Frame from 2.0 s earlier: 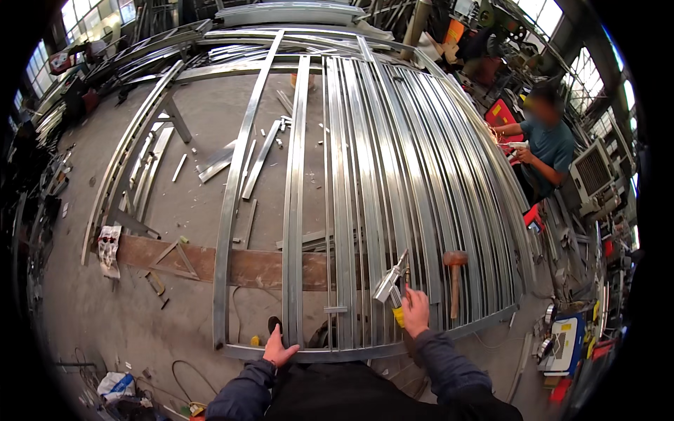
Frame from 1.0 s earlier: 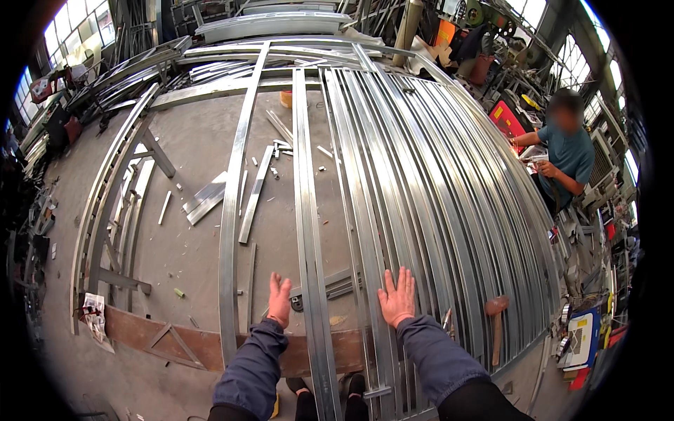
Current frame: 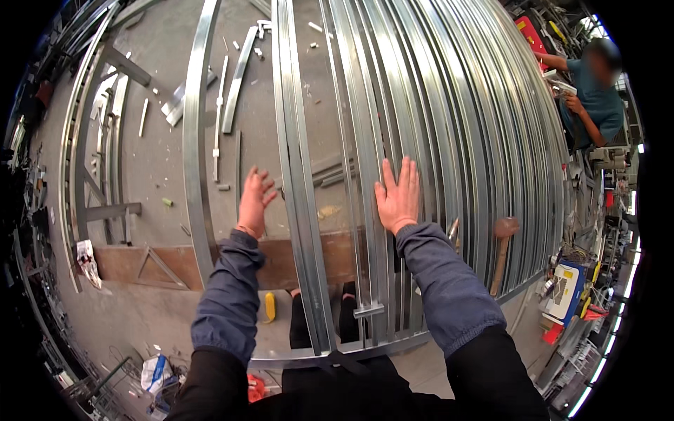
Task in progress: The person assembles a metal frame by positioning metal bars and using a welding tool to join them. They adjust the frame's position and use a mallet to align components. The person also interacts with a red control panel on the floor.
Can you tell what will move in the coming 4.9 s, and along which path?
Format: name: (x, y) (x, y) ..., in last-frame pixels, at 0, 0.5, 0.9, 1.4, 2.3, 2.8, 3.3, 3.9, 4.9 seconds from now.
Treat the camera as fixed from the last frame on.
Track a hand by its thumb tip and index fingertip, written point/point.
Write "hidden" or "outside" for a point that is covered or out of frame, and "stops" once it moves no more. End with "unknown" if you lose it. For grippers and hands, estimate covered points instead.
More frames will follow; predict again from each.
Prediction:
orange mallet with wooden handle: (503, 246) (503, 246) (503, 246) (503, 246) (495, 199) (133, 54) (153, 33) (146, 76) (256, 45)
pair of long galvanized metal bars: (293, 132) (293, 132) (293, 132) (293, 132) (270, 85) (266, 85) (262, 76) (261, 54) (282, 78)
left hand: (254, 175)/(258, 168) (230, 118)/(234, 120) (267, 62)/(251, 66) (307, 186)/(270, 173) (319, 212)/(291, 180) (327, 209)/(308, 180) (329, 210)/(308, 181) (330, 209)/(309, 181) (337, 207)/(315, 181)
right hand: (379, 184)/(387, 159) (375, 186)/(382, 160) (369, 188)/(377, 162) (371, 186)/(382, 160) (483, 236)/(485, 230) (200, 52)/(166, 40) (209, 32)/(173, 31) (206, 70)/(172, 68) (287, 54)/(256, 42)

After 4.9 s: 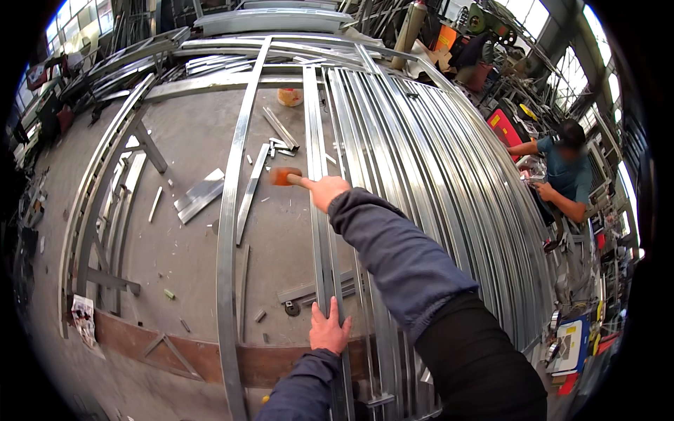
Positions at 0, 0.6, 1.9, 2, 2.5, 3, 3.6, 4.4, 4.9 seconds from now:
orange mallet with wooden handle: (296, 180) (252, 180) (315, 207) (297, 204) (303, 267) (437, 326) (472, 309) (470, 315) (470, 315)
silver welding gun with yellow grip: (427, 375) (427, 375) (427, 375) (427, 375) (427, 375) (427, 375) (427, 375) (427, 375) (432, 361)
pair of long galvanized metal bars: (319, 216) (316, 178) (343, 200) (339, 201) (345, 220) (380, 231) (402, 231) (410, 224) (392, 241)
left hand: (352, 320)/(334, 299) (348, 319)/(332, 298) (351, 313)/(336, 294) (349, 316)/(335, 298) (349, 314)/(335, 297) (341, 310)/(328, 292) (336, 309)/(323, 291) (325, 308)/(314, 290) (316, 311)/(301, 285)
right hand: (319, 191)/(295, 176) (293, 198)/(270, 183) (339, 224)/(317, 206) (325, 231)/(305, 212) (352, 298)/(344, 266) (437, 351)/(440, 342) (467, 328)/(472, 323) (452, 397)/(462, 381) (431, 390)/(448, 374)

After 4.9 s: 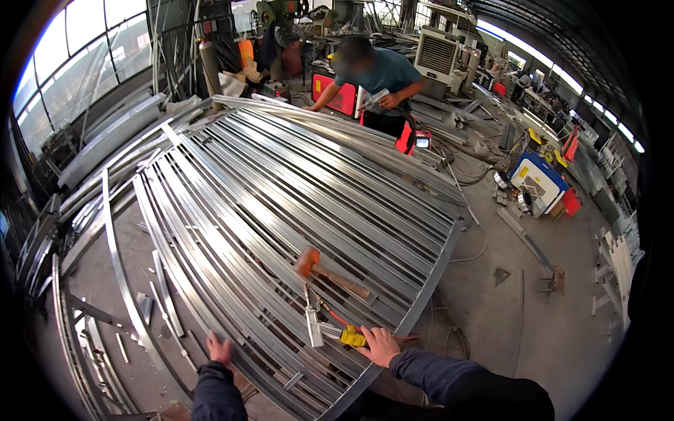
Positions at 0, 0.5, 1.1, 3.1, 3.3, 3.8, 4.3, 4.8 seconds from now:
silver welding gun with yellow grip: (318, 327) (321, 324) (320, 336) (336, 339) stops
pair of long galvanized metal bars: (175, 274) (205, 317) stops
left hand: (229, 340)/(209, 329) outside outside outside outside outside (327, 408)/(298, 413) (319, 411)/(300, 410)
right hand: (360, 347)/(363, 326) (343, 340)/(344, 320) (340, 352)/(342, 335) (352, 359)/(358, 345) (352, 359)/(358, 344) (359, 357)/(363, 340) stops

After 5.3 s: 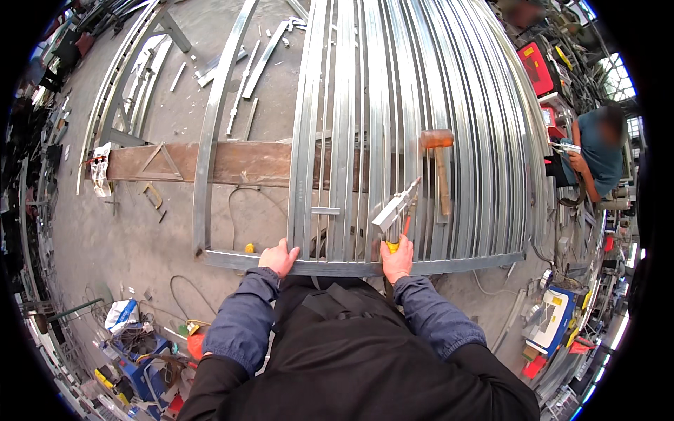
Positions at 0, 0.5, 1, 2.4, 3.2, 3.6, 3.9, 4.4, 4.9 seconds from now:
silver welding gun with yellow grip: (393, 214) (391, 213) (386, 181) (380, 182) stops
right hand: (382, 244)/(401, 235) (380, 245)/(398, 236) (379, 215)/(393, 204) stops

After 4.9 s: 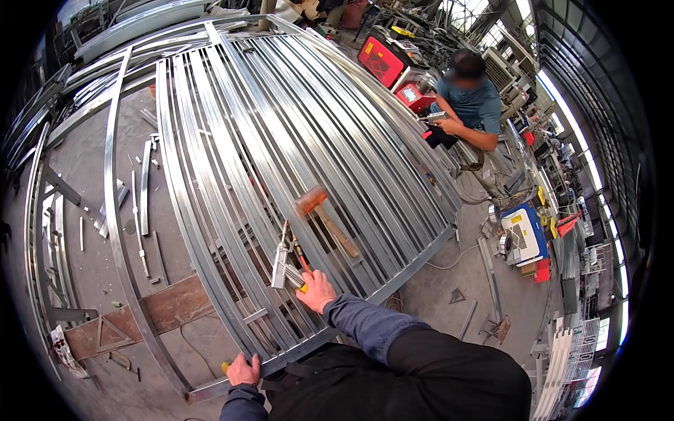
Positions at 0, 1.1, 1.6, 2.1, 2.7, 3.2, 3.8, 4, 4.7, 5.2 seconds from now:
right hand: (298, 291)/(305, 277) (298, 291)/(305, 277) (298, 290)/(305, 277) (295, 291)/(302, 276) (329, 312)/(341, 292) (343, 324)/(354, 305) (337, 324)/(344, 306) (336, 324)/(338, 305) (365, 342)/(370, 333) (399, 371)/(391, 373)

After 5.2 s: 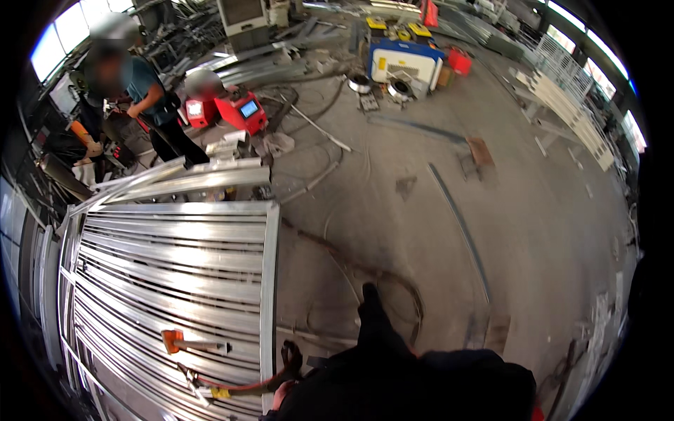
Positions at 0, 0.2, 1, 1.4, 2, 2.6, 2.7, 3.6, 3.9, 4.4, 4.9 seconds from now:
left hand: (298, 388)/(294, 381) (306, 349)/(300, 347) (317, 150)/(318, 154) (292, 127)/(291, 135) (289, 125)/(286, 133) (305, 120)/(303, 127) stops
right hand: (394, 346)/(394, 347) (408, 315)/(409, 320) (377, 177)/(382, 180) (359, 123)/(364, 133) (283, 97)/(282, 99) (266, 117)/(256, 116) stops

